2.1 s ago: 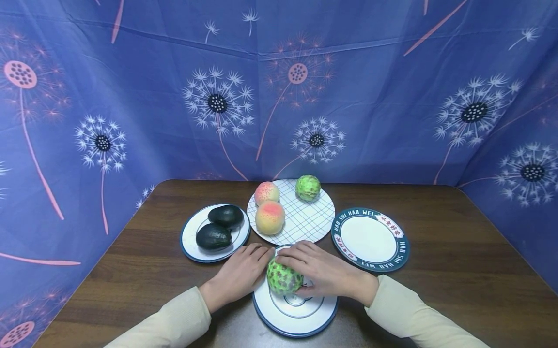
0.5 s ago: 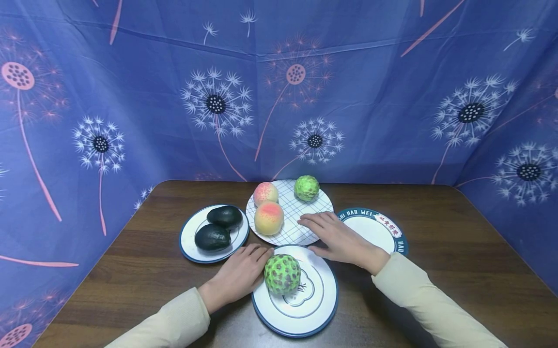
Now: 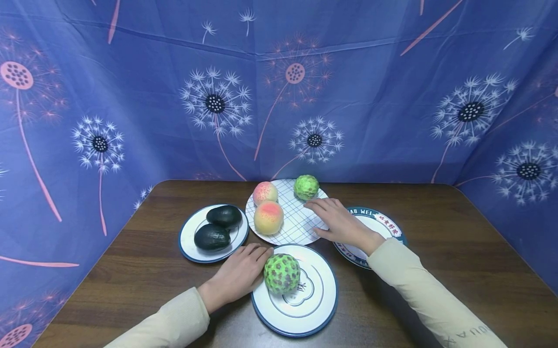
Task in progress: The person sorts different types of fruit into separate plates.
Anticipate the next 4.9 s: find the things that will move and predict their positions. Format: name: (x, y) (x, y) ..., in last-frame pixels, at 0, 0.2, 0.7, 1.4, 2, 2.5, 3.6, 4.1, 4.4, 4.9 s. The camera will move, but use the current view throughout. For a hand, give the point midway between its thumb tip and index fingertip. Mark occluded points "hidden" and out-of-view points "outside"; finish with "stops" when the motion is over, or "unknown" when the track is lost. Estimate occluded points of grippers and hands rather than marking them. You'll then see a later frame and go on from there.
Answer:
right hand: (314, 218) (314, 210) (313, 198) (312, 189) stops

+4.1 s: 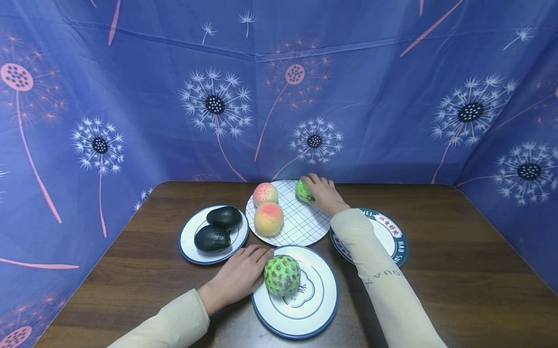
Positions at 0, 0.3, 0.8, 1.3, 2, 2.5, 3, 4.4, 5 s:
bright green custard apple: (306, 189) (307, 190) (307, 190) (308, 194) (311, 204) (311, 213) (313, 225) (316, 261) (317, 270)
right hand: (311, 190) (312, 191) (313, 191) (312, 196) (315, 206) (315, 217) (317, 230) (319, 270) (321, 279)

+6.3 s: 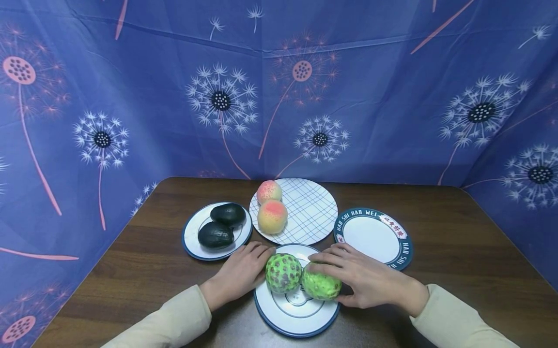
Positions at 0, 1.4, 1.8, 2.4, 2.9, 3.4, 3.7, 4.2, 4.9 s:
left hand: (277, 264) (275, 246) (280, 237) (284, 220) (285, 214) (285, 215) stops
right hand: (326, 290) (351, 262) (368, 248) (395, 236) (406, 233) (404, 236) stops

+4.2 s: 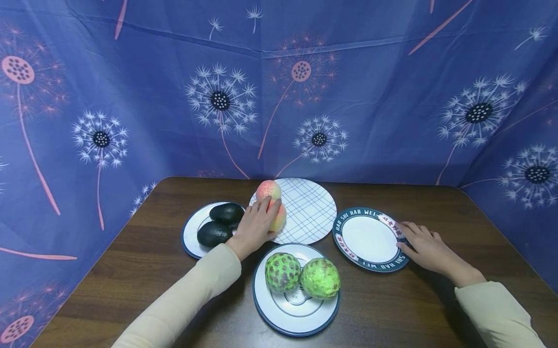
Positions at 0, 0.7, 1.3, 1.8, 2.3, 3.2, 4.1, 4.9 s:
yellow peach with red blush: (272, 217) (272, 216) (277, 213) (289, 209) (306, 206) (337, 204) (357, 213) (358, 219)
left hand: (284, 218) (285, 219) (290, 215) (302, 212) (318, 212) (348, 208) (369, 219) (371, 222)

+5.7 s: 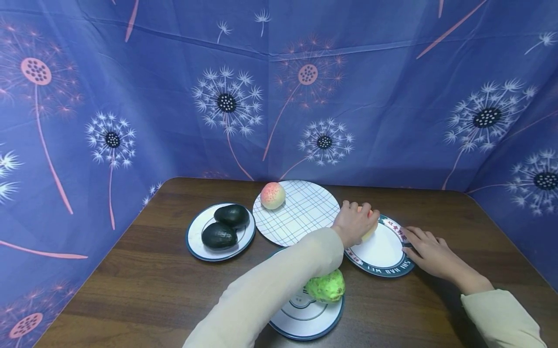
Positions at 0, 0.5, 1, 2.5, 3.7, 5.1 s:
left hand: (376, 229) (381, 222) (371, 212) (302, 199) (287, 192) (286, 194)

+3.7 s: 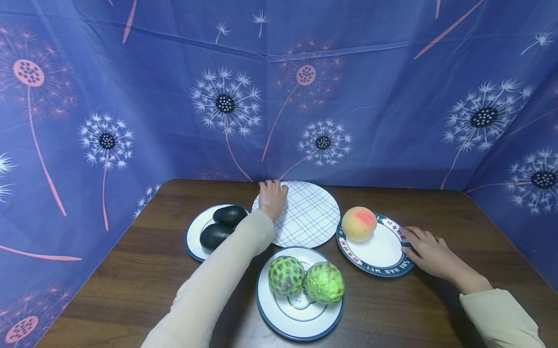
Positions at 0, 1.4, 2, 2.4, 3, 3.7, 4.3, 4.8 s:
pale peach with pink speckles: (272, 195) (274, 195) (285, 192) (297, 192) (319, 193) (345, 196) (370, 203) (385, 216)
left hand: (286, 193) (285, 194) (298, 193) (309, 194) (329, 201) (357, 202) (383, 210) (397, 225)

